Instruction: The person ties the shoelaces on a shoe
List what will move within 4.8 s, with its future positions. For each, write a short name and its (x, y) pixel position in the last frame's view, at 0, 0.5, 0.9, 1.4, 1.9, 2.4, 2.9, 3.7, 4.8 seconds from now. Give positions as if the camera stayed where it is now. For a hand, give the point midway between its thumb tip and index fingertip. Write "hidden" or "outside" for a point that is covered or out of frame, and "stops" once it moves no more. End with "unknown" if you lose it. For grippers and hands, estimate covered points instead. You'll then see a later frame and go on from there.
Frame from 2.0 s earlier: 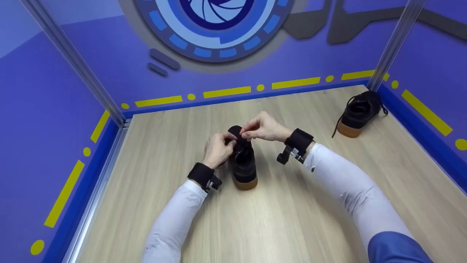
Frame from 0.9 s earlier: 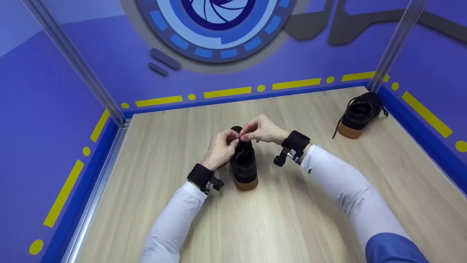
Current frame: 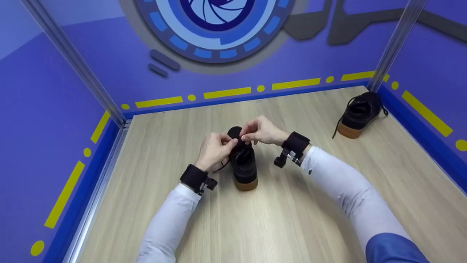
left hand: (238, 146) (241, 148) (253, 148) (260, 151) (245, 142) stops
right hand: (244, 142) (245, 142) (246, 141) (247, 140) (246, 140) (247, 138) (245, 154) (249, 143) (248, 143)

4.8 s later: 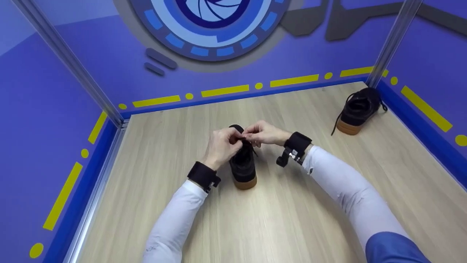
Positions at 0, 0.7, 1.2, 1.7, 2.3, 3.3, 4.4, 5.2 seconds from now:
black shoe with tan sole: (242, 158) (242, 158) (242, 158) (242, 158) (242, 158) (240, 157) (240, 156) (236, 150)
left hand: (243, 141) (242, 144) (239, 145) (240, 145) (241, 144) (229, 157) (237, 162) (233, 155)
right hand: (246, 142) (245, 143) (246, 140) (244, 144) (243, 142) (254, 144) (248, 158) (245, 150)

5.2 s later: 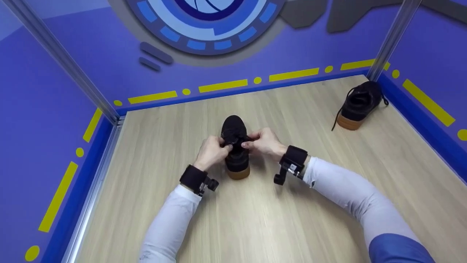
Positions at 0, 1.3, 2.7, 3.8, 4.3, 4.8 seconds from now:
black shoe with tan sole: (236, 148) (221, 123) stops
left hand: (232, 152) (218, 125) (217, 125) (232, 134) (252, 155) (257, 161)
right hand: (244, 147) (229, 119) (234, 120) (263, 121) (284, 112) (316, 98)

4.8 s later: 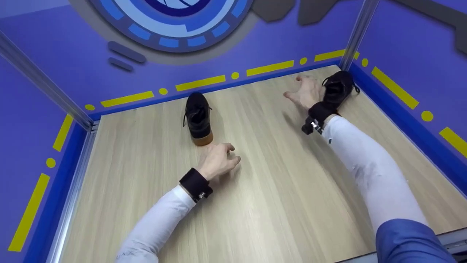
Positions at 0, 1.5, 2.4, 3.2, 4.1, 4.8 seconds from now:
black shoe with tan sole: (336, 92) (333, 93) (323, 89) (289, 84) (246, 120) (242, 135)
left hand: (239, 156) (239, 155) (237, 154) (239, 147) (243, 131) (235, 135)
right hand: (292, 90) (333, 88) (323, 89) (296, 91) (254, 127) (247, 152)

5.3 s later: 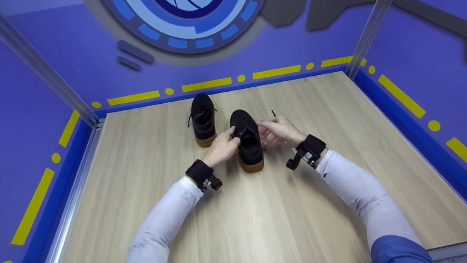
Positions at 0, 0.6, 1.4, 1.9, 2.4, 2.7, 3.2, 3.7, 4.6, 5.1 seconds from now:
left hand: (239, 135) (239, 125) (244, 119) (241, 118) (241, 114) (245, 112) (253, 113) (254, 117) (247, 113) (247, 114)
right hand: (260, 132) (258, 127) (260, 111) (259, 109) (260, 105) (256, 104) (248, 101) (243, 105) (257, 118) (253, 121)

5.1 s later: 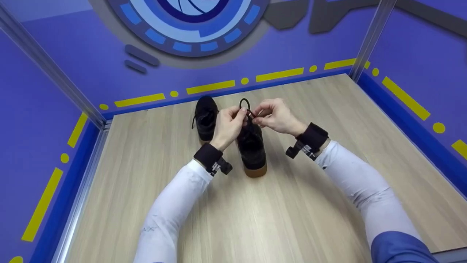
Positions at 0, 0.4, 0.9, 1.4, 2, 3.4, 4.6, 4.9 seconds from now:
left hand: (250, 116) (251, 118) (250, 119) (251, 117) (252, 118) (232, 109) (213, 124) (217, 128)
right hand: (255, 122) (250, 126) (248, 124) (253, 112) (254, 109) (270, 96) (296, 101) (299, 107)

